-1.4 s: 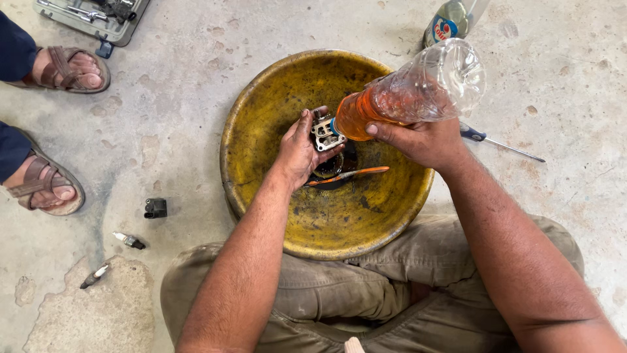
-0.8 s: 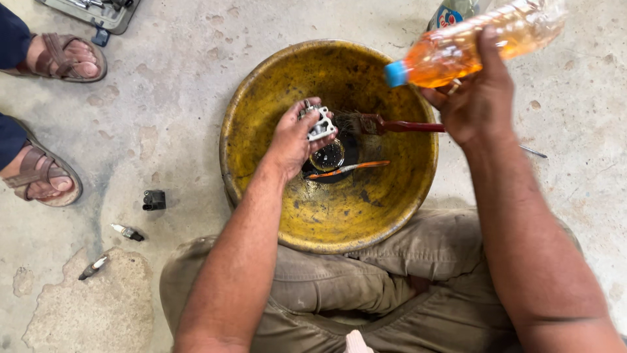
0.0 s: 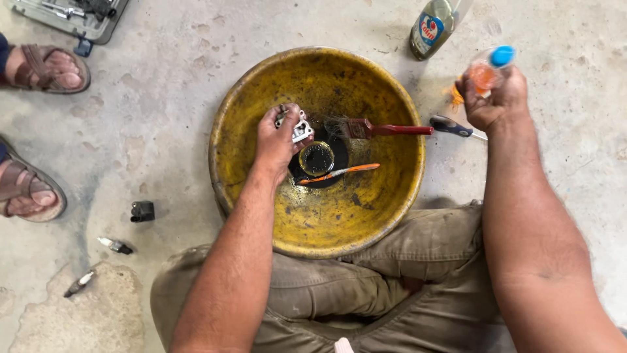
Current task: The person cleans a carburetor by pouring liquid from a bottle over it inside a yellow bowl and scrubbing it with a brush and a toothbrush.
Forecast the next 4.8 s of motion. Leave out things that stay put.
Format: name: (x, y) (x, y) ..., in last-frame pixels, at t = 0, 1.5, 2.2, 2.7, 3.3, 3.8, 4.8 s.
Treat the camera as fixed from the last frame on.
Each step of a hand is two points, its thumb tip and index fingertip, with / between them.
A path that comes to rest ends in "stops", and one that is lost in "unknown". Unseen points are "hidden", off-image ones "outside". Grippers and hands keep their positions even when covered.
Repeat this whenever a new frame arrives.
small silver carburetor body: (298, 127) (296, 134) (308, 138) (310, 140) (307, 136) (305, 137) (300, 128)
blue-capped plastic bottle of orange liquid: (487, 75) (462, 68) stops
screwdriver with blue-grey handle: (462, 130) (355, 136) (367, 154) (366, 150) (366, 151) (381, 130) (371, 149)
left hand: (296, 109)/(293, 106) (288, 110)/(290, 113) (302, 116)/(306, 120) (302, 123)/(309, 128) (300, 113)/(307, 116) (298, 114)/(305, 119) (281, 107)/(295, 103)
right hand: (512, 67)/(475, 74) (355, 143)/(369, 127) (321, 141)/(321, 139) (320, 144)/(326, 149) (319, 143)/(317, 137) (326, 129)/(326, 128) (318, 136)/(314, 128)

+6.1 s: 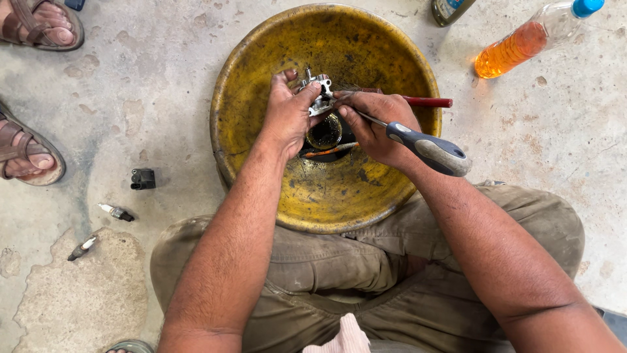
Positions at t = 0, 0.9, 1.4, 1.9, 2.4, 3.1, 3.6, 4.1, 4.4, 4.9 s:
screwdriver with blue-grey handle: (398, 131) (404, 109) (397, 125) (394, 123) (404, 118) (399, 119) (400, 116) (396, 115) (404, 108) (401, 109)
left hand: (314, 86)/(297, 74) (318, 83)/(324, 77) (316, 81)/(310, 73) (317, 86)/(315, 71) (317, 81)/(314, 67) (321, 85)/(319, 70) (321, 84)/(316, 75) (320, 88)/(324, 79) (320, 84)/(325, 76) (321, 87)/(316, 76)
right hand: (339, 110)/(336, 102) (348, 106)/(352, 111) (336, 109)/(332, 98) (336, 107)/(333, 99) (343, 103)/(340, 95) (344, 101)/(340, 94) (345, 103)/(342, 97) (345, 107)/(348, 107) (347, 100)/(347, 98) (346, 103)/(349, 103)

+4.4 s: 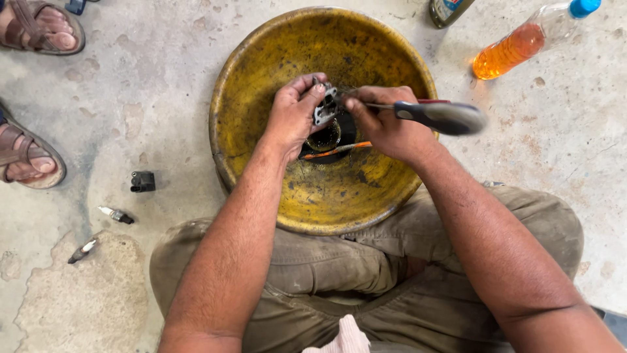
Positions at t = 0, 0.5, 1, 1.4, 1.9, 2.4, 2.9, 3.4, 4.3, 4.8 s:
small silver carburetor body: (325, 104) (326, 105) (326, 104) (321, 97) (320, 97) (320, 85) (317, 89) (320, 95) (345, 101) (335, 99)
screwdriver with blue-grey handle: (405, 110) (402, 112) (401, 112) (440, 102) (431, 110) (433, 109) (434, 111) (430, 126) (424, 135) (434, 131)
left hand: (321, 86)/(327, 79) (322, 89)/(317, 79) (322, 86)/(324, 78) (316, 80)/(315, 69) (316, 83)/(311, 71) (336, 96)/(328, 63) (327, 92)/(323, 65) (311, 79)/(316, 69) (344, 102)/(340, 92) (347, 91)/(346, 74)
right hand: (348, 102)/(348, 100) (347, 105)/(350, 106) (345, 106)/(349, 104) (366, 91)/(363, 86) (363, 96)/(358, 92) (368, 94)/(365, 90) (371, 95)/(368, 90) (359, 107)/(357, 102) (370, 123)/(366, 110) (372, 116)/(367, 102)

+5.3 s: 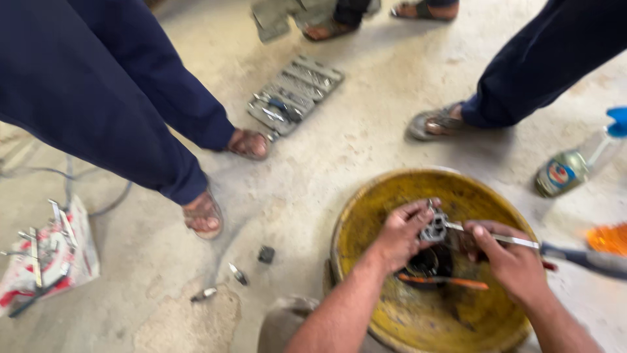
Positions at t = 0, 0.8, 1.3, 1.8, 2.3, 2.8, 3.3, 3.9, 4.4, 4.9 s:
small silver carburetor body: (433, 226) (406, 209) (411, 215) (404, 209) (408, 210) (415, 217) (414, 222) (397, 212) (395, 207) (392, 207)
screwdriver with blue-grey handle: (549, 251) (515, 261) (480, 273) (531, 252) (536, 263) (488, 266) (507, 247) (501, 247) (439, 259) (436, 251)
red-handled paintbrush: (480, 250) (480, 250) (480, 250) (480, 250) (480, 250) (480, 250) (480, 250) (466, 231) (424, 267) (424, 267)
left hand: (428, 210)/(435, 204) (399, 185)/(415, 192) (406, 191)/(419, 201) (395, 183)/(406, 189) (401, 184)/(407, 186) (410, 191)/(413, 196) (410, 194)/(416, 195) (392, 186)/(401, 189) (389, 183)/(397, 189) (384, 184)/(393, 183)
right hand: (476, 229)/(465, 228) (447, 229)/(444, 220) (436, 234)/(436, 227) (463, 229)/(458, 219) (458, 231)/(451, 221) (434, 233)/(430, 224) (437, 226)/(434, 221) (525, 261)/(520, 261) (470, 256)/(480, 256) (445, 264)/(449, 257)

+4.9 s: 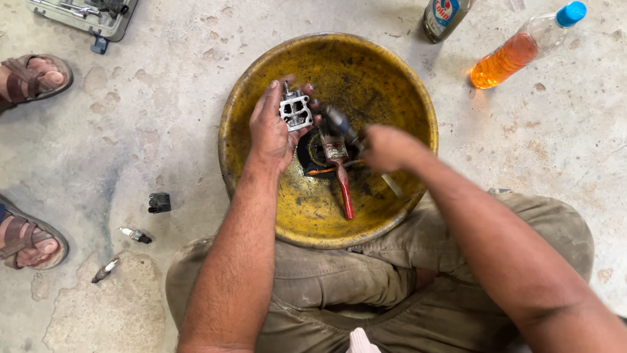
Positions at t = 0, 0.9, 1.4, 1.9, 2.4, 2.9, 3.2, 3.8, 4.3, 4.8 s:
small silver carburetor body: (295, 111) (297, 106) (317, 116) (309, 106) (310, 115) (308, 113) (306, 111) (304, 111) (306, 114) (300, 114)
screwdriver with blue-grey handle: (357, 144) (455, 153) stops
left hand: (275, 84)/(289, 80) (277, 77)/(284, 85) (308, 91)/(297, 91) (310, 90)/(305, 87) (309, 100)/(298, 95) (310, 102)/(284, 90) (311, 100)/(286, 83) (309, 103)/(294, 94) (313, 106)/(294, 94) (306, 103)/(290, 90)
right hand: (367, 155)/(370, 146) outside unknown

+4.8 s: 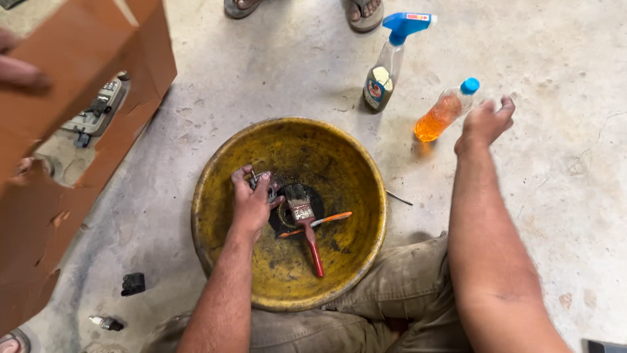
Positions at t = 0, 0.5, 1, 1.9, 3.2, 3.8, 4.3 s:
small silver carburetor body: (263, 186) (265, 183) (271, 190) (283, 186) (289, 182) (275, 179) (278, 182)
blue-capped plastic bottle of orange liquid: (445, 112) (433, 134) (440, 138) (348, 165) (377, 139) (368, 165) (365, 175)
left hand: (266, 177)/(253, 168) (272, 179)/(265, 172) (272, 180)/(269, 177) (293, 188)/(288, 179) (292, 191)/(286, 161) (292, 187)/(281, 165) (289, 184)/(285, 168)
right hand: (491, 95)/(503, 97) (440, 79)/(446, 79) (459, 116)/(442, 118) (321, 192)/(327, 158) (368, 150)/(369, 130) (334, 187)/(356, 148) (327, 199)/(351, 153)

